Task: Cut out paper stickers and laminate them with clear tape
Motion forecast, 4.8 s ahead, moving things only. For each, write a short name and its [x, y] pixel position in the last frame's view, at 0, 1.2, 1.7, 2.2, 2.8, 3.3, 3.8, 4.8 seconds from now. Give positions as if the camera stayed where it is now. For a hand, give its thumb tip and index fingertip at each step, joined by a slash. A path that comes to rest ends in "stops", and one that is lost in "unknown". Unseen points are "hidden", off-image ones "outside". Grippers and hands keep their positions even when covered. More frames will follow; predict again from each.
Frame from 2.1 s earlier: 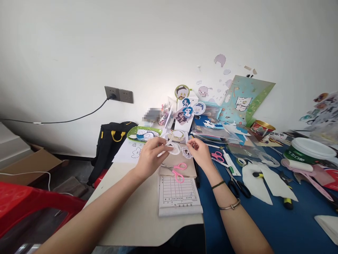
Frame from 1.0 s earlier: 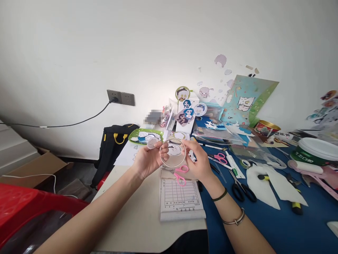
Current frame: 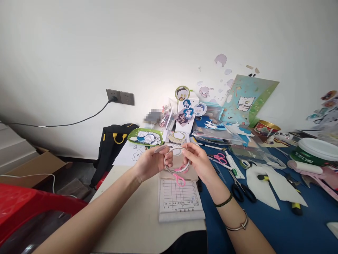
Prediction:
thin white tape roll: [177, 159] [184, 165] [175, 162] [178, 163] [177, 159] [177, 159] [175, 162] [178, 143]
small round white paper cutout: [160, 149] [171, 150] [175, 153] [176, 154] [175, 153] [174, 156] stops
left hand: [168, 148]/[161, 155] [173, 150]/[172, 146] [175, 152]/[178, 151] [176, 153]/[178, 153] [180, 156]/[180, 155] [179, 156]/[180, 158] [169, 142]/[174, 162] [176, 153]/[175, 161]
right hand: [183, 149]/[182, 149] [183, 155]/[180, 145] [181, 157]/[181, 151] [182, 156]/[182, 150] [181, 157]/[181, 151] [181, 160]/[178, 152] [184, 172]/[178, 174] [182, 158]/[185, 145]

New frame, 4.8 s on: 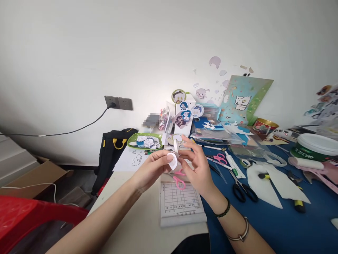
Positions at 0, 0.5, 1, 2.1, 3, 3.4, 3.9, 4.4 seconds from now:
thin white tape roll: [176, 146] [170, 150] [149, 140] [162, 148] [166, 156] [168, 151] [196, 144] [181, 153]
small round white paper cutout: [172, 161] [164, 150] [162, 146] [174, 163] [147, 153] [165, 162] [171, 160] [169, 162]
small light pink scissors: [178, 178] [179, 176] [195, 186] [197, 167] [180, 175] stops
left hand: [175, 156]/[174, 164] [166, 145]/[166, 148] [165, 145]/[165, 150] [177, 163]/[178, 167] [156, 155]/[152, 155] [168, 154]/[166, 165] [169, 154]/[170, 163] [172, 157]/[175, 170]
right hand: [181, 161]/[182, 147] [182, 174]/[183, 175] [197, 194]/[189, 183] [192, 181]/[187, 176] [183, 179]/[179, 171] [174, 161]/[172, 160] [189, 148]/[191, 153] [176, 160]/[177, 164]

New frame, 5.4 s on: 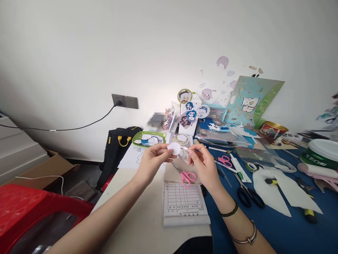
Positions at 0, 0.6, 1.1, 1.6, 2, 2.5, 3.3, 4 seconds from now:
thin white tape roll: [186, 156] [186, 172] [186, 173] [186, 173] [187, 168] [186, 168] [190, 161] [186, 163]
small round white paper cutout: [174, 148] [181, 153] [181, 154] [180, 155] [180, 155] [180, 154] [179, 165] [176, 156]
left hand: [175, 149]/[173, 151] [178, 153]/[180, 157] [180, 154]/[181, 159] [180, 154]/[182, 159] [181, 154]/[181, 156] [177, 151]/[179, 156] [183, 160]/[183, 169] [178, 151]/[182, 154]
right hand: [191, 150]/[189, 152] [185, 156]/[186, 161] [184, 156]/[185, 161] [185, 156]/[186, 160] [184, 158]/[185, 161] [186, 157]/[189, 156] [190, 167]/[191, 152] [192, 154]/[187, 153]

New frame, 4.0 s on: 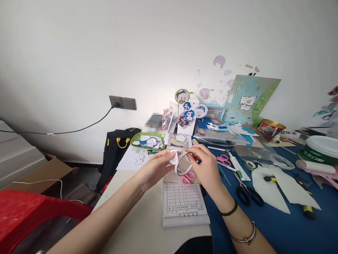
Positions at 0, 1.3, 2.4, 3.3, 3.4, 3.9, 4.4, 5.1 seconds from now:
thin white tape roll: [184, 164] [171, 147] [173, 156] [173, 156] [172, 156] [177, 160] [180, 165] [181, 167]
small round white paper cutout: [173, 157] [170, 150] [176, 155] [176, 155] [176, 155] [173, 158] [177, 156] [178, 158]
small light pink scissors: [185, 177] [201, 164] [194, 166] [195, 166] [194, 166] [197, 167] [198, 167] [195, 169]
left hand: [176, 152]/[179, 155] [173, 149]/[174, 153] [178, 155]/[178, 160] [179, 156]/[179, 160] [179, 156]/[179, 160] [176, 156]/[174, 157] stops
right hand: [190, 154]/[185, 153] [196, 176]/[192, 171] [188, 173]/[186, 176] [189, 173]/[187, 176] [189, 174]/[187, 176] [193, 175]/[189, 177] [194, 177]/[190, 177] [189, 178]/[186, 178]

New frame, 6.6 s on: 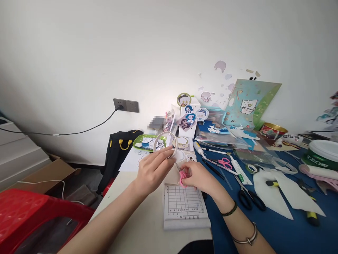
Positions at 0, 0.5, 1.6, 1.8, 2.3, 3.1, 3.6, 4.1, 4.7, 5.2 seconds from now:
thin white tape roll: [165, 145] [179, 151] [194, 155] [192, 158] [188, 159] [194, 184] [195, 183] stops
left hand: [172, 161]/[175, 163] [184, 170]/[184, 173] [182, 163]/[180, 162] [180, 158]/[178, 164] [180, 158]/[176, 163] [178, 156]/[181, 159] [178, 157]/[179, 162] [180, 157]/[181, 161] stops
right hand: [182, 183]/[182, 177] [185, 163]/[181, 159] [187, 158]/[201, 160] [194, 152]/[196, 163] [198, 149]/[198, 149] [182, 162]/[183, 168] [182, 161]/[184, 168] [182, 161]/[184, 168] [182, 164]/[183, 170] [182, 164]/[186, 172]

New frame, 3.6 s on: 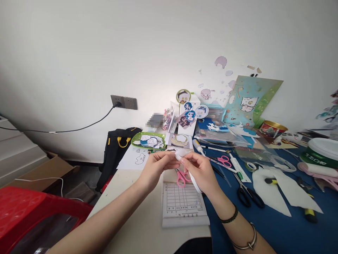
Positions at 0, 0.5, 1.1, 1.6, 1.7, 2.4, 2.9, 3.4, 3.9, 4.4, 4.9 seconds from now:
thin white tape roll: [194, 181] [196, 182] [197, 184] [196, 183] [196, 182] [209, 159] [188, 165] [169, 144] [159, 147] [174, 146] [176, 147]
small round white paper cutout: [180, 154] [181, 155] [181, 156] [181, 156] [180, 155] [183, 170] [179, 163] [165, 144] [169, 148] [176, 157] [178, 160]
small light pink scissors: [181, 175] [181, 175] [181, 175] [181, 175] [181, 175] [181, 175] [181, 175] [180, 173] [184, 187] [197, 167] [195, 170]
left hand: [177, 154]/[178, 160] [179, 155]/[180, 159] [180, 156]/[179, 161] [180, 156]/[180, 161] [174, 151]/[179, 157] [185, 166]/[184, 169] [181, 157]/[183, 163] [166, 141]/[166, 146] [171, 146]/[170, 148] [177, 154]/[178, 157] [180, 156]/[180, 163]
right hand: [182, 159]/[183, 166] [181, 159]/[183, 166] [181, 162]/[182, 168] [181, 161]/[185, 170] [183, 160]/[185, 168] [189, 163]/[182, 160] [192, 160]/[187, 138] [184, 178]/[185, 174] [188, 197]/[185, 191] [194, 179]/[190, 177] [190, 178]/[187, 180]

